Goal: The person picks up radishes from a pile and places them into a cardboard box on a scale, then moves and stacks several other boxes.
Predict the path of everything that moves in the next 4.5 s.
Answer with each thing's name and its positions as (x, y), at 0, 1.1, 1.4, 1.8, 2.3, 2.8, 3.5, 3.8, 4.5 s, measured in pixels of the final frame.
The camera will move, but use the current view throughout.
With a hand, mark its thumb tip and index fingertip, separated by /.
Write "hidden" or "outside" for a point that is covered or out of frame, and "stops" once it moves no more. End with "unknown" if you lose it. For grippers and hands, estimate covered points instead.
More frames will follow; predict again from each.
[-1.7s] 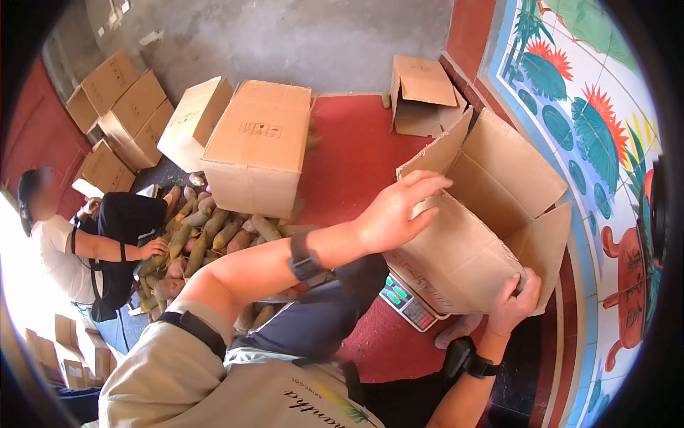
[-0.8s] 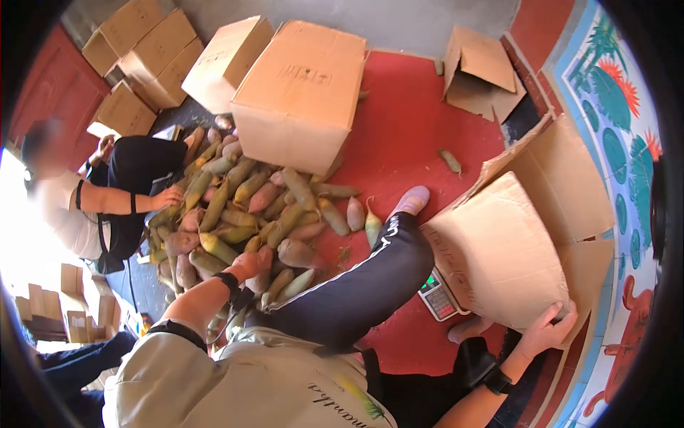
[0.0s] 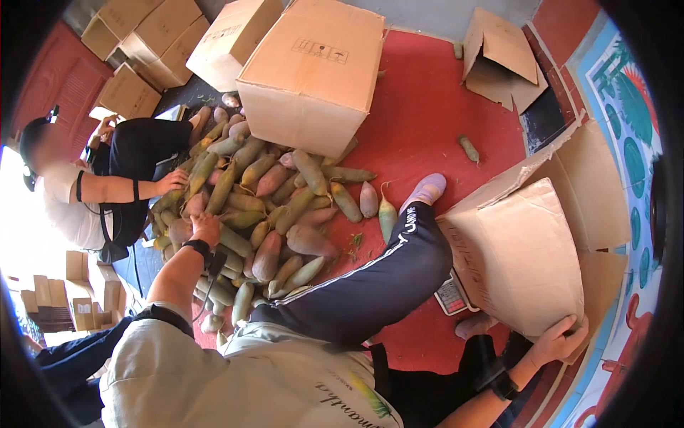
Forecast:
yellow-green radish: (196, 207) (315, 214) (294, 254) (308, 248) (334, 236) (593, 179) (592, 226) (575, 236) hidden
left hand: (214, 231)/(214, 224) (309, 220)/(283, 211) (293, 260)/(275, 243) (280, 272)/(273, 254) (323, 224)/(317, 237) (583, 143)/(557, 165) (594, 207)/(579, 222) (580, 221)/(568, 216) (458, 230)/(461, 228)

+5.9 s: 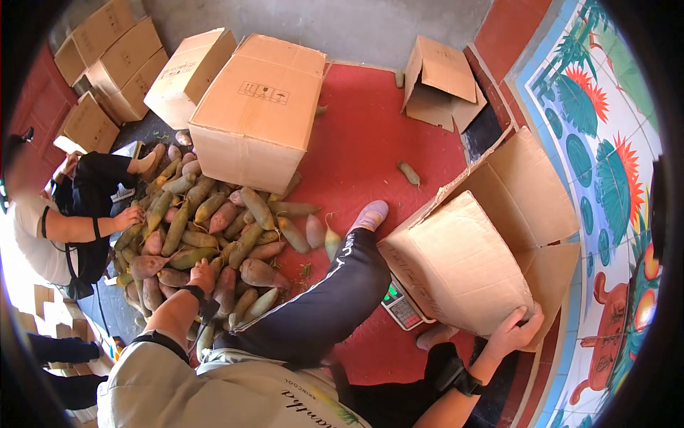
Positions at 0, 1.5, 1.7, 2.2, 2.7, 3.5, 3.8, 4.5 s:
long green radish: (214, 269) (264, 275) (268, 278) (274, 281) (275, 283) (274, 280) (281, 268) (431, 172)
left hand: (209, 280)/(208, 268) (250, 276)/(251, 259) (256, 283)/(258, 268) (266, 288)/(269, 274) (266, 289)/(268, 274) (268, 289)/(268, 273) (271, 267)/(267, 250) (377, 183)/(383, 172)

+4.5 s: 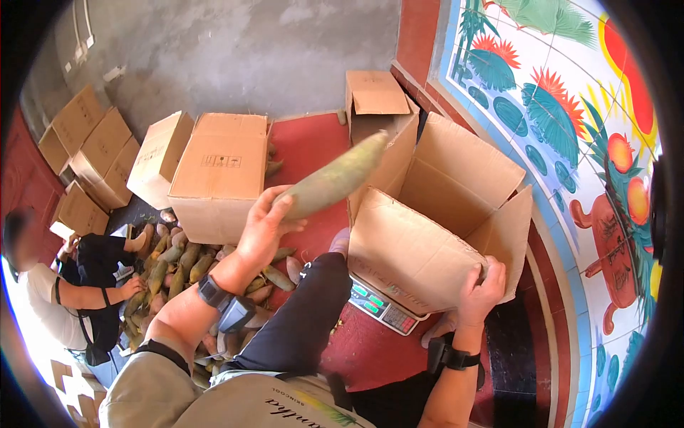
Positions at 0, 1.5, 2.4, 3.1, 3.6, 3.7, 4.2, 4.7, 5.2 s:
left hand: (287, 196)/(294, 189) (276, 286)/(279, 281) (244, 322)/(245, 308) (246, 325)/(244, 311) (247, 327)/(245, 312) (249, 330)/(247, 314) (253, 341)/(250, 319) (259, 339)/(252, 318) (268, 321)/(260, 302)

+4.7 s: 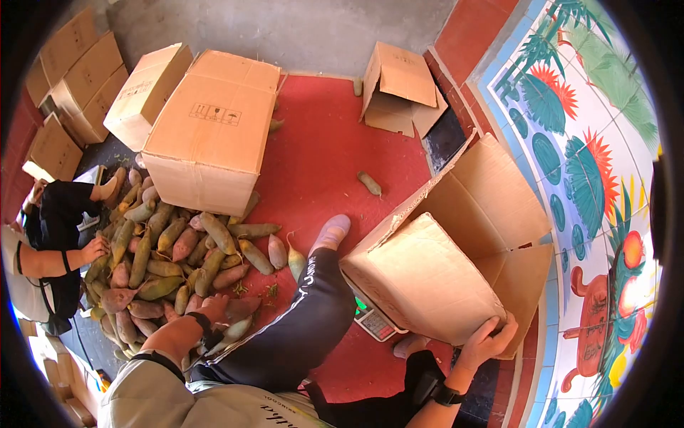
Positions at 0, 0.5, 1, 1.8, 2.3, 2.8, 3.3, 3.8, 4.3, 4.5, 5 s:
plump pinkish-brown radish: (242, 308) (238, 304) (239, 301) (239, 297) (262, 249) (396, 194) (479, 250) hidden hidden hidden hidden
left hand: (230, 327)/(224, 300) (243, 311)/(235, 285) (243, 309)/(256, 287) (244, 313)/(238, 280) (251, 262)/(232, 221) (374, 228)/(326, 141) (473, 272)/(489, 214) (470, 268)/(459, 248) (336, 278)/(354, 268) (264, 274)/(271, 260) (203, 314)/(196, 299)
right hand: (499, 319)/(508, 312) (498, 320)/(507, 312) (498, 320)/(507, 313) (496, 320)/(505, 313) (495, 321)/(504, 316) (490, 327)/(498, 327) (486, 334)/(494, 334) (487, 331)/(494, 331) (493, 331)/(499, 331) stops

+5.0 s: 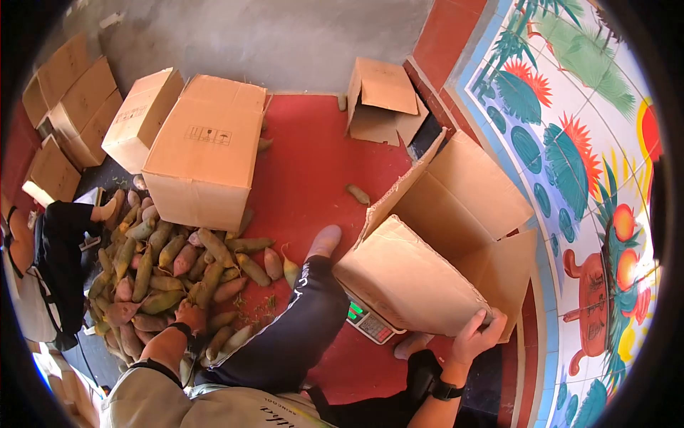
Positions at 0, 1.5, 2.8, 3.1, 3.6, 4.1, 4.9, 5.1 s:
short pale green radish: hidden hidden (226, 288) (249, 268) (353, 178) hidden hidden hidden
left hand: (205, 325)/(198, 312) (183, 316)/(179, 305) (222, 287)/(214, 293) (235, 263)/(235, 271) (320, 175)/(335, 176) (409, 233)/(423, 210) (209, 301)/(205, 293) (214, 313)/(206, 294)

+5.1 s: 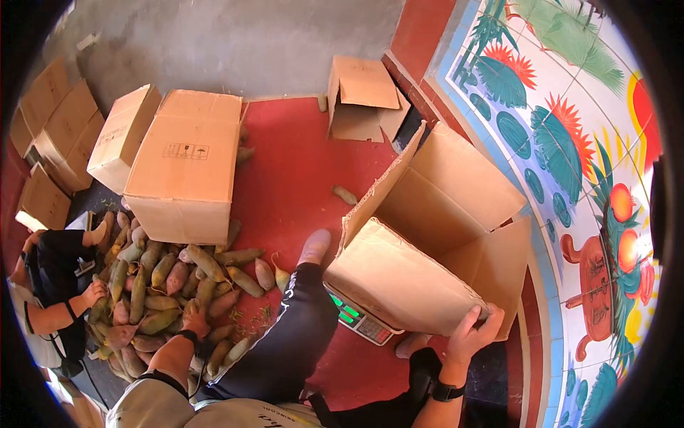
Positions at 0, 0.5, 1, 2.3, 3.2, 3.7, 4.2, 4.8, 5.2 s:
tapered olive-green radish: (204, 293) (204, 294) (213, 300) (249, 267) (432, 247) hidden hidden hidden hidden
left hand: (210, 328)/(201, 310) (208, 323)/(192, 298) (209, 331)/(210, 321) (221, 277)/(228, 277) (422, 245)/(430, 211) (376, 265)/(395, 246) (228, 302)/(229, 292) (211, 338)/(203, 324) (205, 344)/(199, 329)

